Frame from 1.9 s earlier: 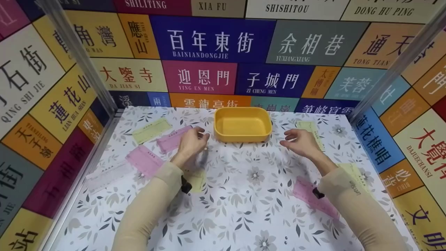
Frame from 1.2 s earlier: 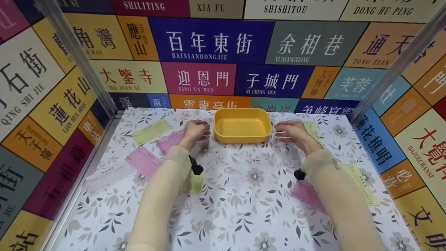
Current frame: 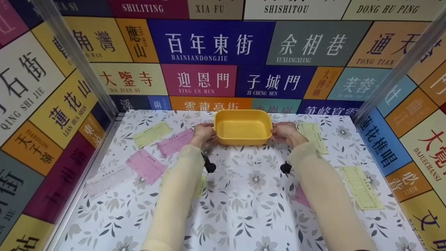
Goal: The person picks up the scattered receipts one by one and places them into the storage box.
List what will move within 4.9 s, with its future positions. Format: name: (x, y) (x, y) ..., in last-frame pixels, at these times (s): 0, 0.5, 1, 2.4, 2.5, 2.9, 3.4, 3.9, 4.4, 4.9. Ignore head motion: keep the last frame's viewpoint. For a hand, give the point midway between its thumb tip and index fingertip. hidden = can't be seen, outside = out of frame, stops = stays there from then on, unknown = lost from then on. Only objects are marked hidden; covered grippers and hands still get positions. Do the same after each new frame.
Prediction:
yellow plastic storage box: (242, 128) (242, 130) (243, 137) (245, 154) stops
left hand: (218, 127) (217, 130) (218, 136) (218, 153) (218, 151) (218, 146) stops
right hand: (275, 126) (275, 129) (276, 135) (279, 154) (279, 154) (280, 154) (287, 152) (320, 143) (330, 145) (328, 146)

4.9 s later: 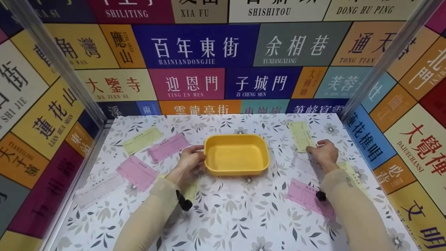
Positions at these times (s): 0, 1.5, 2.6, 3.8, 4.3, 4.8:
yellow receipt: (302, 137) (307, 130) (303, 129) (276, 131) (251, 140) (242, 151)
right hand: (317, 143) (326, 132) (316, 126) (293, 124) (270, 131) (259, 141)

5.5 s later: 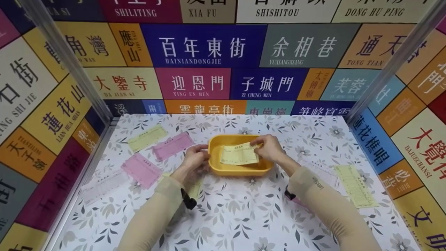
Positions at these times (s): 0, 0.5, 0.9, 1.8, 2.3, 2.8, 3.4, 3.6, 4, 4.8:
yellow receipt: (355, 185) (355, 185) (355, 185) (355, 185) (355, 185) (355, 185) (355, 185) (355, 185) (346, 182) (344, 180)
right hand: (257, 145) (254, 145) (256, 141) (286, 145) (316, 152) (350, 161) (376, 185) (376, 192) (372, 198) (367, 185)

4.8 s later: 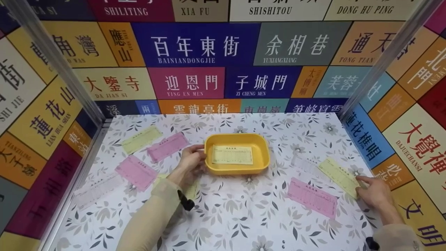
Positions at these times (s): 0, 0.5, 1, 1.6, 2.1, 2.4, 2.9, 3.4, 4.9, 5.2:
yellow receipt: (341, 177) (341, 176) (344, 176) (344, 172) (344, 162) (337, 155) (309, 147) (279, 145) (231, 151) (230, 154)
right hand: (361, 180) (360, 178) (361, 180) (365, 173) (366, 165) (359, 158) (332, 148) (302, 144) (251, 144) (251, 143)

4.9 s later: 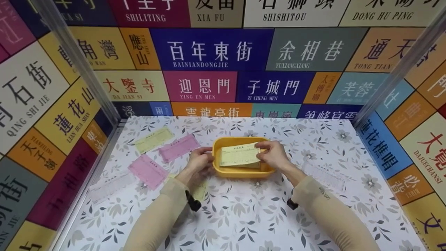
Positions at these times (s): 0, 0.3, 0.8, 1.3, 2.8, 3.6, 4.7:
yellow receipt: (241, 154) (240, 159) (239, 164) stops
right hand: (261, 148) (261, 147) (273, 144) (292, 149) (345, 177) (345, 178) (349, 167)

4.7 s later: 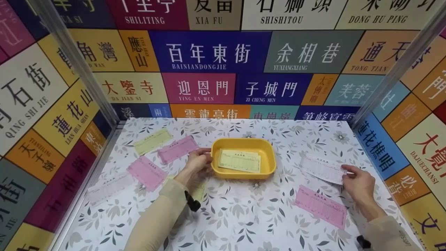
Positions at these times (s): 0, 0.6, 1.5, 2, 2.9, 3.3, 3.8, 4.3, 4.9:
white receipt: (321, 169) (315, 157) (283, 152) (256, 152) (240, 159) stops
right hand: (346, 168) (338, 159) (308, 150) (280, 148) (262, 148) (266, 147) (278, 151) (296, 161) (319, 179)

